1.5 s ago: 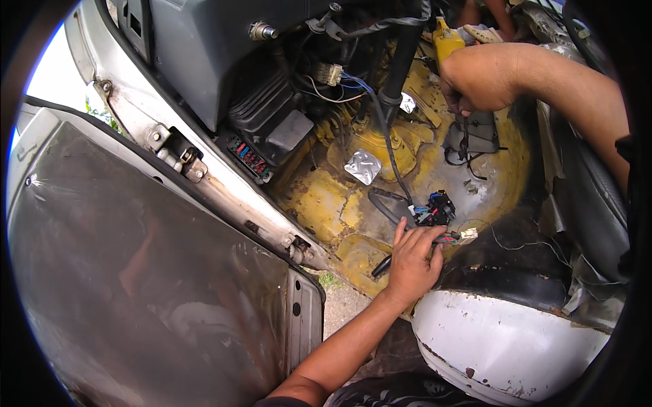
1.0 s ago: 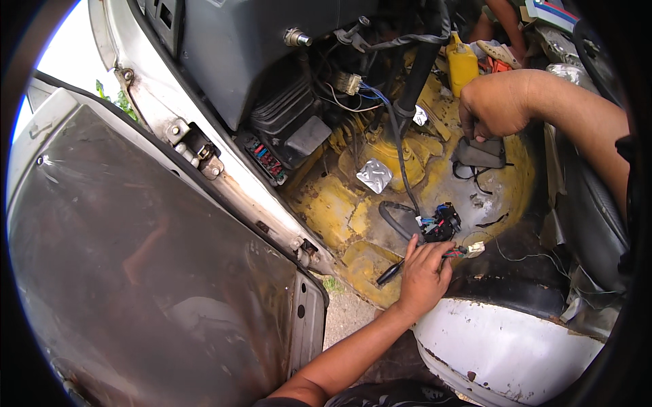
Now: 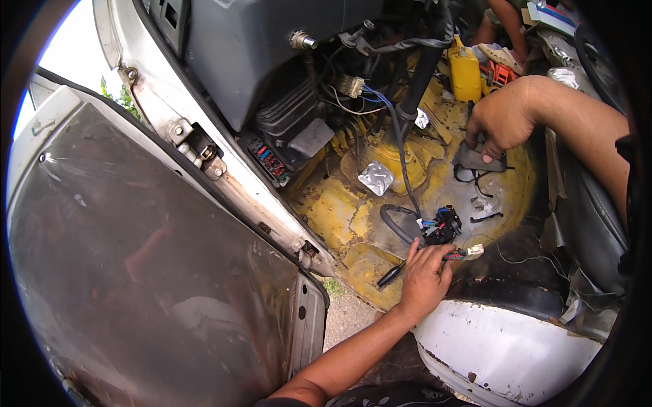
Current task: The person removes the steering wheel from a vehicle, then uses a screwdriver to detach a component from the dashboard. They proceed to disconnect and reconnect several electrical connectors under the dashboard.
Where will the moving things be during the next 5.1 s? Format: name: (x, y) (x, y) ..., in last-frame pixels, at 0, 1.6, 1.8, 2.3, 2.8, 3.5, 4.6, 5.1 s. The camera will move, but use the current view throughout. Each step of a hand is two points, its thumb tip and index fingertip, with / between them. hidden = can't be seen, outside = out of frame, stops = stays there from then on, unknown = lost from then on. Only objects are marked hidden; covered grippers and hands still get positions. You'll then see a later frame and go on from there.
old black combination switch with wire harness and white connector: (442, 225) (445, 233) (440, 238) stops
left hand: (448, 261)/(451, 246) (428, 225)/(406, 200) (435, 215)/(419, 196) (387, 195)/(383, 189) (387, 199)/(380, 192) (383, 197)/(377, 192) (377, 198)/(368, 184) (388, 206)/(378, 194)
right hand: (489, 163)/(476, 140) (464, 192)/(438, 159) (442, 202)/(409, 161) (439, 178)/(424, 161) (438, 168)/(422, 155) (440, 167)/(423, 159) (437, 156)/(423, 146) (441, 155)/(424, 149)

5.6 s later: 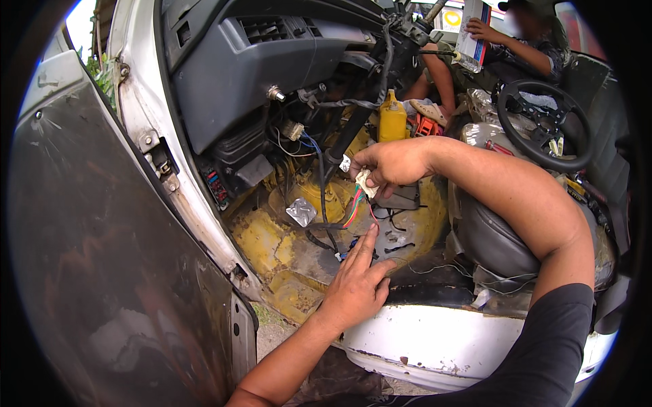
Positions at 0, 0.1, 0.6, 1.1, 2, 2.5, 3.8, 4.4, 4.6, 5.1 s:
left hand: (386, 279)/(392, 265) (388, 281)/(393, 266) (366, 260)/(355, 231) (348, 240)/(342, 238) (365, 259)/(363, 247) (368, 261)/(366, 252) (364, 264)/(365, 247) (344, 257)/(331, 229) (346, 261)/(341, 232) (320, 262)/(307, 246)
right hand: (364, 185)/(354, 181) (366, 186)/(355, 182) (366, 182)/(355, 179) (366, 187)/(351, 189) (380, 198)/(369, 201) (383, 199)/(373, 202) (394, 207)/(386, 206) (403, 200)/(393, 202) (402, 199)/(386, 199) (397, 193)/(384, 185)

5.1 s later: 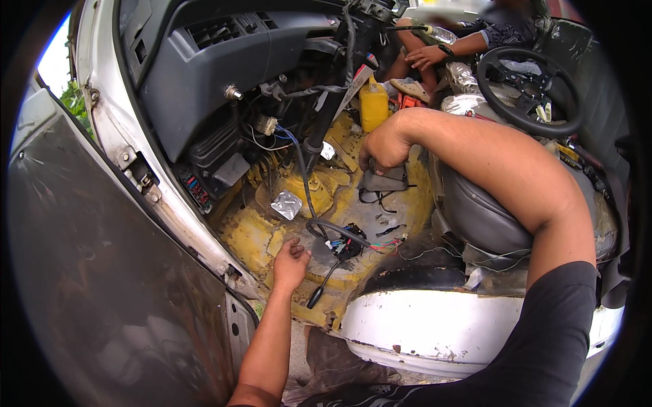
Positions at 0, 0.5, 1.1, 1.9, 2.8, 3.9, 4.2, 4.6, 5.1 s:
new black combination switch with two stalks and two white connectors: hidden hidden hidden (491, 37) (479, 68) hidden hidden outside outside
left hand: (312, 254)/(298, 238) (328, 279)/(321, 263) (328, 285)/(323, 270) (467, 209)/(452, 188) (475, 215)/(449, 190) (460, 187)/(431, 178) outside/(479, 78) unknown
right hand: (379, 175)/(367, 168) (359, 173)/(366, 164) (373, 207)/(357, 204) (503, 202)/(499, 182) (478, 88)/(473, 72) unknown

